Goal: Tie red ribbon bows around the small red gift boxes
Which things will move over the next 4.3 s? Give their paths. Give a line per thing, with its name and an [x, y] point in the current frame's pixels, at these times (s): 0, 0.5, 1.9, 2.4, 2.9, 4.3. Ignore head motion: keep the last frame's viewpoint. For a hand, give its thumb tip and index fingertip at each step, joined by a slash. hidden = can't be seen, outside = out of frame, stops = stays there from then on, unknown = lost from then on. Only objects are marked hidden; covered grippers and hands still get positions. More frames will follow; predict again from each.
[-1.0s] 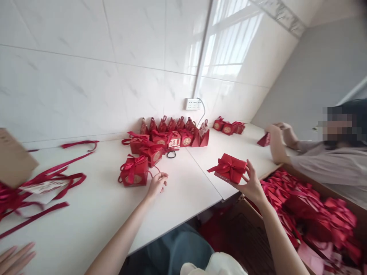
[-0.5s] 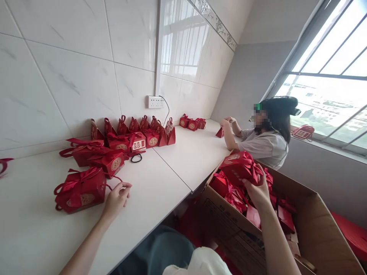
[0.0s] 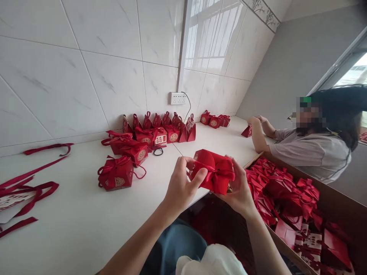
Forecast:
red gift box with ribbon bow: [212, 171] [210, 174] [287, 190] [280, 196] hidden hidden
left hand: [204, 168]/[197, 166] [215, 196]/[219, 199] [174, 177]/[168, 183] [174, 178]/[168, 184] [174, 179]/[169, 184] [162, 176]/[163, 175]
right hand: [214, 189]/[232, 159] [211, 192]/[233, 165] [283, 195]/[309, 186] [272, 197]/[287, 186] unknown

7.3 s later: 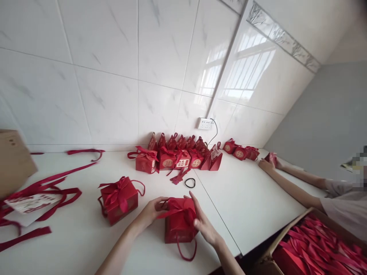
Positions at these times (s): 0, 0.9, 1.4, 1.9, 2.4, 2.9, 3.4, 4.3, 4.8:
red gift box with ribbon bow and cord handle: [180, 219] [186, 220] [194, 221] [236, 200] [267, 186] stops
red gift box with gold emblem and ribbon: [120, 200] [126, 204] [145, 217] [142, 219] [141, 224] [161, 249] [185, 242] [189, 253] [186, 249]
left hand: [173, 213]/[175, 201] [128, 213]/[109, 192] [150, 230]/[137, 198] [150, 231]/[136, 197] [151, 240]/[137, 199] [146, 230]/[143, 238] [88, 269]/outside [168, 249]/[161, 264] [159, 251]/[150, 270]
right hand: [196, 220]/[189, 194] [189, 237]/[200, 205] [193, 239]/[205, 204] unknown

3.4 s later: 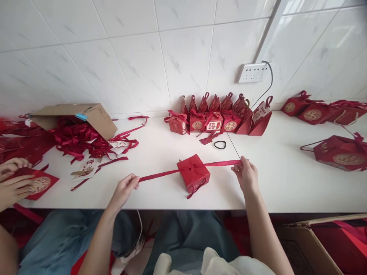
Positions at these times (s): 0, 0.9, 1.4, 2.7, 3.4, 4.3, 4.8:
red gift box with gold emblem and ribbon: [193, 173] [193, 179] [193, 178] [192, 181] [192, 180] [203, 171] [184, 141]
left hand: [141, 174]/[137, 184] [184, 177]/[180, 184] [179, 177]/[173, 185] [180, 176]/[173, 181] [178, 174]/[178, 172] [179, 139]/[172, 151] [166, 128]/[157, 136]
right hand: [240, 153]/[242, 164] [199, 169]/[200, 172] [207, 176]/[211, 185] [210, 167]/[210, 180] [215, 171]/[219, 186] [227, 130]/[230, 139] [205, 127]/[210, 132]

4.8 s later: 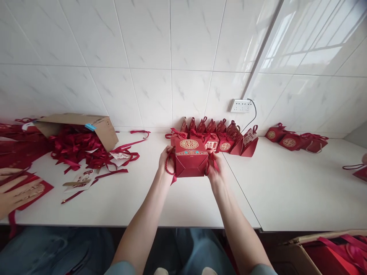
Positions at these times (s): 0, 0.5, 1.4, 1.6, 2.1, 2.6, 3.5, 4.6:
red gift box with gold emblem and ribbon: [190, 157] [189, 203] [192, 202] stops
left hand: [174, 144]/[167, 150] [177, 191]/[170, 196] [181, 202]/[179, 199] [179, 204]/[182, 202] [189, 195]/[192, 201] [193, 184]/[193, 187] [191, 198]/[195, 197] [190, 191]/[189, 207]
right hand: [207, 146]/[212, 150] [212, 189]/[221, 199] [192, 193]/[189, 198] [194, 193]/[190, 196] [194, 193]/[190, 194] [194, 194]/[199, 194] [196, 192]/[195, 194] [198, 197]/[196, 200]

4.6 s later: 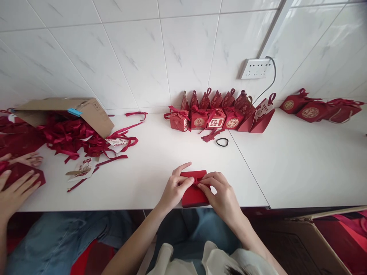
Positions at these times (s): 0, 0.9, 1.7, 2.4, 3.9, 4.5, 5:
left hand: [192, 177]/[192, 193] [183, 190]/[183, 200] [185, 189]/[183, 199] [182, 184]/[178, 195] [193, 163]/[189, 170] [184, 179]/[179, 186] [183, 182]/[180, 192]
right hand: [202, 183]/[199, 186] [215, 182]/[210, 191] [204, 189]/[212, 201] [215, 178]/[217, 192] [199, 164]/[198, 163] [212, 180]/[220, 194] [209, 179]/[218, 190]

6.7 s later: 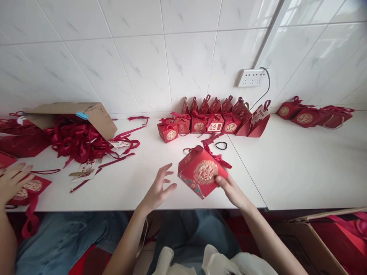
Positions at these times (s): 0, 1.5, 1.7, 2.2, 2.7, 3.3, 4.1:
left hand: [175, 181]/[174, 165] [206, 178]/[202, 183] [212, 190]/[210, 197] [211, 168]/[212, 170] [212, 168]/[211, 168] [211, 168]/[210, 169] [201, 166]/[197, 174]

